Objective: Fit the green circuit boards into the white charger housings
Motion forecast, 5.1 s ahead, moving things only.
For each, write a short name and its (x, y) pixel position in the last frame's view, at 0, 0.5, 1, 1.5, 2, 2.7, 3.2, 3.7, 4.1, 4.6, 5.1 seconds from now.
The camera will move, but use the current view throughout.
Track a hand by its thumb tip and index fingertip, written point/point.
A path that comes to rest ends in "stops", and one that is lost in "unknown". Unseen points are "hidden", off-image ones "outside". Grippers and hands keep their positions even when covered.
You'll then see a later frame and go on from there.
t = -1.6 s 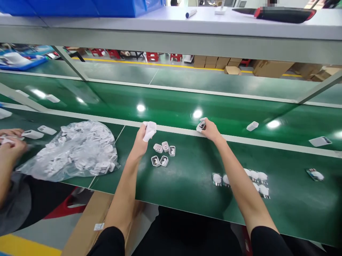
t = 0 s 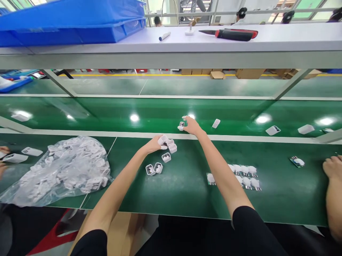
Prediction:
white charger housing: (162, 140) (171, 142) (141, 177) (145, 168) (140, 180) (172, 187) (170, 179) (171, 182) (174, 182) (201, 160) (204, 147)
white charger housing with board inside: (182, 126) (144, 140) stops
white charger housing: (216, 123) (216, 123) (216, 123) (216, 123) (216, 123) (186, 146) (194, 163) stops
white charger housing: (173, 148) (178, 152) (177, 158) (170, 164) (177, 168) stops
white charger housing: (170, 142) (180, 146) (174, 153) (176, 157) (179, 161) stops
white charger housing with board inside: (150, 170) (150, 170) (150, 170) (150, 162) stops
green circuit board: (211, 178) (211, 178) (211, 178) (211, 178) (211, 178) (211, 178) (211, 178) (211, 178) (209, 176) (219, 156) (230, 146)
left hand: (168, 148)/(167, 143) (174, 150)/(175, 145) (152, 171)/(145, 169) (159, 167)/(149, 165) (150, 173)/(143, 172) (173, 181)/(176, 179) (173, 177)/(172, 174) (177, 180)/(174, 175) (180, 185)/(176, 176) (205, 171)/(206, 155) (207, 156)/(212, 141)
right hand: (181, 126)/(183, 119) (179, 156)/(179, 147) (180, 162)/(169, 153) (172, 168)/(167, 161) (179, 165)/(175, 151) (189, 148)/(186, 141) (200, 163)/(198, 149) (217, 183)/(212, 170) (211, 181)/(208, 174) (216, 163)/(213, 149) (226, 160)/(238, 136)

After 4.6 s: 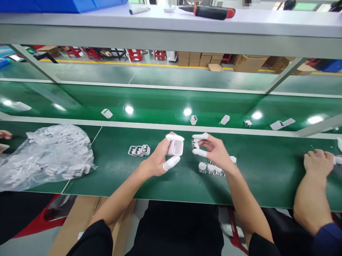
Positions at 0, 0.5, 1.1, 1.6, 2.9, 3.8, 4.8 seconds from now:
white charger housing: (176, 147) (170, 123) (164, 126) (163, 122) (169, 109) (161, 110) (138, 113)
white charger housing: (225, 119) (225, 119) (225, 119) (225, 119) (225, 119) (225, 119) (159, 117)
green circuit board: (196, 144) (193, 130) (188, 136) (184, 139) (188, 122) hidden hidden
green circuit board: (247, 122) (247, 122) (247, 122) (247, 122) (247, 122) (247, 122) (182, 120)
left hand: (178, 157)/(182, 143) (180, 143)/(184, 127) (181, 147)/(185, 130) (180, 146)/(184, 125) (187, 131)/(182, 118) (165, 118)/(159, 109) (159, 122)/(162, 118)
right hand: (193, 151)/(192, 137) (191, 144)/(201, 120) unknown

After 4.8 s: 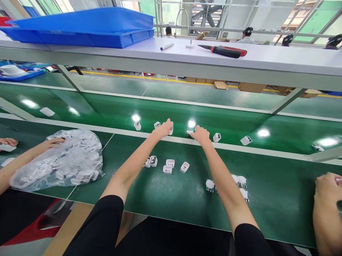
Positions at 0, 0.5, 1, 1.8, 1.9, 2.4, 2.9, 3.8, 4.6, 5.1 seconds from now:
white charger housing: (170, 129) (174, 124) (194, 144) (191, 138) (192, 140) (188, 140) (188, 139) (188, 132) (174, 123) (166, 120)
green circuit board: (190, 133) (193, 124) (200, 135) (205, 135) (201, 139) (196, 140) (195, 139) (189, 130) hidden hidden
left hand: (168, 133)/(171, 130) (181, 134)/(181, 127) (202, 153)/(199, 140) (200, 157)/(201, 132) (201, 155)/(203, 133) (201, 155)/(202, 136) (200, 153)/(204, 133) (197, 155)/(196, 125) (173, 112)/(177, 122) (168, 111)/(165, 118)
right hand: (191, 133)/(194, 131) (188, 125)/(192, 121) (206, 129)/(198, 128) (208, 154)/(217, 132) (203, 158)/(214, 136) (195, 158)/(208, 138) (194, 153)/(204, 138) (198, 152)/(209, 133) (201, 146)/(205, 134) (205, 146)/(210, 136)

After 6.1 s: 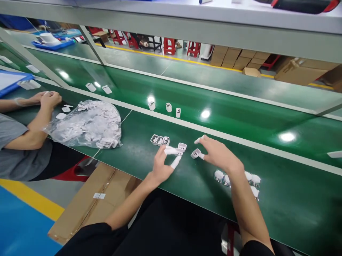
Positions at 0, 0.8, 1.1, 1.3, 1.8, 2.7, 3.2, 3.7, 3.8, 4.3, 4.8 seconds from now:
white charger housing: (196, 154) (198, 175) (197, 176) (198, 175) (197, 178) (196, 180) (196, 180) (196, 181) (196, 181) (197, 179) (199, 182)
green circuit board: (219, 176) (219, 176) (208, 176) (208, 175) (214, 180) (201, 182) (201, 182) (199, 180) (199, 180) (206, 177) (209, 180)
left hand: (178, 156)/(176, 154) (201, 181)/(201, 171) (200, 182)/(200, 170) (200, 183)/(199, 172) (198, 184)/(202, 177) (200, 191)/(204, 177) (200, 191)/(203, 179) (199, 194)/(202, 180) (199, 195)/(202, 180) (202, 191)/(204, 174) (203, 194)/(205, 178)
right hand: (207, 154)/(197, 146) (219, 177)/(223, 170) (209, 179)/(209, 167) (207, 179)/(209, 175) (216, 186)/(216, 176) (200, 193)/(205, 179) (197, 192)/(204, 177) (196, 189)/(200, 173) (196, 188)/(200, 173) (202, 188)/(211, 176) (205, 187)/(211, 179)

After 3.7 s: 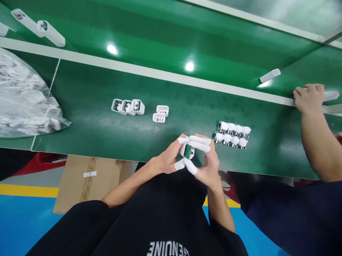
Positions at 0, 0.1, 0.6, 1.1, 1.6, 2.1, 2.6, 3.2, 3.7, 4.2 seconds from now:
white charger housing: (185, 150) (185, 150) (186, 148) (188, 150) (187, 150) (187, 149) (187, 150) (188, 150) (187, 149) (192, 144)
green circuit board: (189, 151) (188, 152) (196, 146) (199, 148) (196, 147) (195, 147) (195, 150) (195, 149) (194, 148) (201, 143)
left hand: (190, 166)/(192, 148) (189, 167)/(191, 148) (193, 160)/(193, 141) (194, 161)/(195, 143) (192, 160)/(194, 143) (192, 159)/(193, 141) (192, 161)/(194, 144) (193, 159)/(196, 145) (192, 158)/(195, 143) (197, 152)/(204, 141)
right hand: (186, 158)/(189, 143) (186, 158)/(189, 143) (192, 155)/(203, 144) (196, 154)/(202, 146) (195, 157)/(202, 148) (195, 158)/(196, 155) (196, 157)/(199, 151) (198, 159)/(197, 154) (198, 158)/(196, 153) (204, 151)/(202, 147)

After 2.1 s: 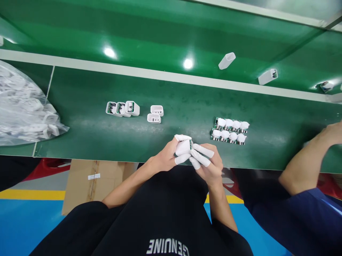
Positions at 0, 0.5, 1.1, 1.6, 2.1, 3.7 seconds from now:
left hand: (188, 157)/(189, 139) (188, 159)/(189, 142) (189, 157)/(192, 143) (188, 157)/(190, 141) (192, 150)/(198, 138) unknown
right hand: (192, 156)/(191, 153) (193, 155)/(193, 149) (194, 157)/(192, 152) (194, 156)/(191, 151) (199, 149)/(195, 144) (187, 132)/(186, 133)

